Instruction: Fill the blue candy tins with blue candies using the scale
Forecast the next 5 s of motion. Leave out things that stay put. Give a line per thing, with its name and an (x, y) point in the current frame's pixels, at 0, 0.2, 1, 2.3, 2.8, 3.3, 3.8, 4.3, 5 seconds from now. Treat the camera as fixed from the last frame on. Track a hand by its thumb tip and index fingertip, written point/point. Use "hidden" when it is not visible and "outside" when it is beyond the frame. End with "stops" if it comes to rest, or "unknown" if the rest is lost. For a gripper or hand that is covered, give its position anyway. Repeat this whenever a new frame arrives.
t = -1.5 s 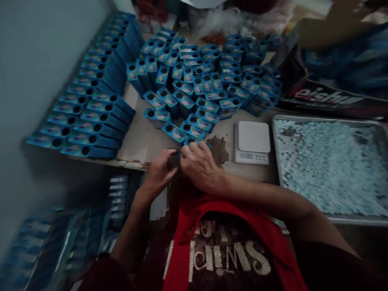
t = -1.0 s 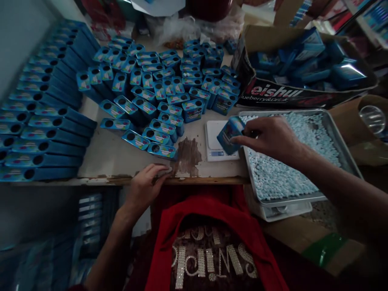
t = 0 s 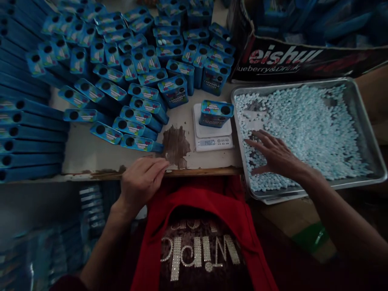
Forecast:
blue candy tin: (215, 114) (215, 114) (234, 111) (244, 105) (217, 109) stops
handful of blue candies: hidden hidden (290, 127) (288, 139) (272, 120) (251, 91) (243, 92) (243, 84) (237, 90)
left hand: (163, 164)/(170, 165) (170, 159)/(178, 160) (231, 120)/(229, 103) (249, 118)/(233, 99) (219, 121)/(202, 97) (201, 104)/(186, 92) (210, 121)/(193, 100) (208, 122)/(192, 101) (209, 124)/(196, 102)
right hand: (249, 165)/(244, 140) (251, 149)/(248, 145) (296, 112)/(262, 120) (277, 136)/(278, 132) (262, 129)/(263, 121) (234, 98)/(246, 99) (229, 105)/(228, 102) (228, 102)/(230, 98) (221, 108)/(227, 100)

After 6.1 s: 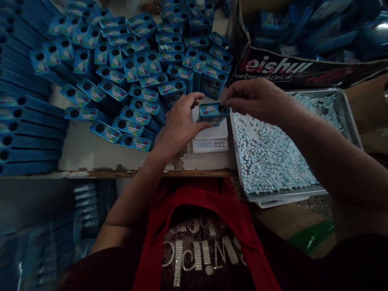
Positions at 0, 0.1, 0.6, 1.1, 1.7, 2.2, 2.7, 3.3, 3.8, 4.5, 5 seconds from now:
blue candy tin: (213, 112) (218, 110) outside outside hidden hidden hidden hidden hidden hidden hidden
blue candy tin: (136, 143) (136, 143) (136, 143) (141, 142) (217, 119) (210, 114) (210, 114) (210, 114) (209, 113) (233, 117) (259, 115)
handful of blue candies: hidden hidden hidden hidden hidden hidden hidden (283, 136) (274, 129) (259, 124) hidden
left hand: (213, 121)/(208, 97) (216, 121)/(219, 103) (30, 64)/outside (6, 65)/outside (56, 95)/(58, 89) unknown
right hand: (220, 106)/(223, 107) (227, 91)/(233, 97) (149, 132)/(153, 134) (150, 129)/(147, 142) (224, 122)/(225, 123) (255, 148)/(259, 134) (251, 144)/(252, 144) (278, 126)/(283, 137) (282, 105)/(279, 124) (258, 112)/(262, 118) (258, 113)/(252, 120)

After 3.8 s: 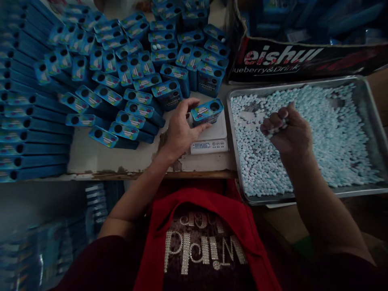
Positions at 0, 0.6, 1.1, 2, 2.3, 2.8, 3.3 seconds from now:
blue candy tin: (205, 112) (230, 116) (258, 113) (210, 118) stops
metal tray of blue candies: (306, 137) (306, 137) (306, 137) (306, 137) (306, 137) (306, 137) (297, 142)
handful of blue candies: (276, 127) (260, 121) hidden hidden hidden hidden hidden
left hand: (207, 125)/(199, 103) (222, 119)/(230, 110) (253, 118)/(265, 125) (212, 131)/(195, 103) (182, 121)/(169, 107) (164, 123)/(157, 113) (266, 201)/(269, 198)
right hand: (284, 101)/(282, 121) (259, 108)/(264, 115) (259, 110)/(253, 117) (245, 127)/(249, 131) (266, 122)/(270, 128) (244, 127)/(248, 131) (265, 143)/(267, 145)

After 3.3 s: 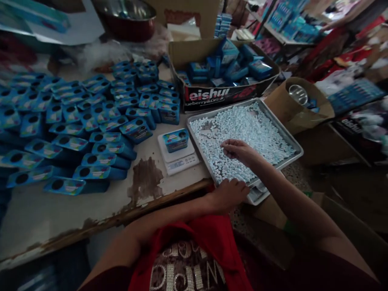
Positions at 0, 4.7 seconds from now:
blue candy tin: (176, 141) outside
metal tray of blue candies: (244, 141) (230, 132)
left hand: (242, 193)/(243, 190) outside
right hand: (219, 146)/(223, 148) (205, 119)/(212, 126)

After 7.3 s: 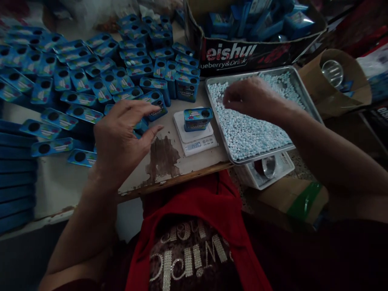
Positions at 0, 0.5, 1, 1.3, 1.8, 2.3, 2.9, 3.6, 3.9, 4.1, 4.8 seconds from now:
handful of blue candies: hidden hidden hidden hidden hidden hidden hidden (256, 117) (250, 122) (257, 114) (241, 107)
left hand: (161, 121)/(164, 108) (178, 111)/(177, 99) (187, 113)/(184, 106) (178, 119)/(175, 111) (173, 117)/(169, 109) (190, 113)/(192, 114) (191, 109)/(190, 106) (179, 114)/(181, 110) (182, 116)/(186, 111) (180, 116)/(178, 112) (186, 127)/(184, 102)
right hand: (221, 113)/(223, 108) (237, 129)/(234, 126) (231, 117)/(240, 119) (206, 116)/(210, 112) (206, 97)/(207, 99) (231, 140)/(228, 132) (222, 124)/(219, 108) (252, 103)/(253, 108) (245, 110)/(249, 111) (249, 106)/(250, 105) (237, 91)/(239, 103)

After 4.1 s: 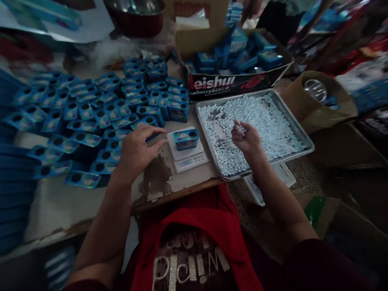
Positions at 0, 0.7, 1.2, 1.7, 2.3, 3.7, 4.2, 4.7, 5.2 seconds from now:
blue candy tin: (186, 139) (186, 139) (214, 127) (223, 128) (182, 135) (184, 135) (202, 129) (204, 129) (194, 128)
handful of blue candies: (241, 131) (224, 126) (233, 111) (243, 114) hidden hidden hidden hidden hidden
left hand: (167, 138)/(166, 135) (176, 146)/(173, 125) (212, 133)/(214, 120) (221, 134)/(222, 123) (187, 140)/(182, 129) (179, 145)/(167, 126) (198, 134)/(210, 130) (198, 134)/(209, 129) (199, 133)/(191, 123)
right hand: (233, 124)/(234, 124) (219, 114)/(222, 123) (244, 88)/(227, 97) (254, 89)/(239, 96) (225, 141)/(230, 138) (204, 125)/(210, 119) (223, 117)/(215, 127) (219, 124)/(217, 127) (226, 126)/(219, 128)

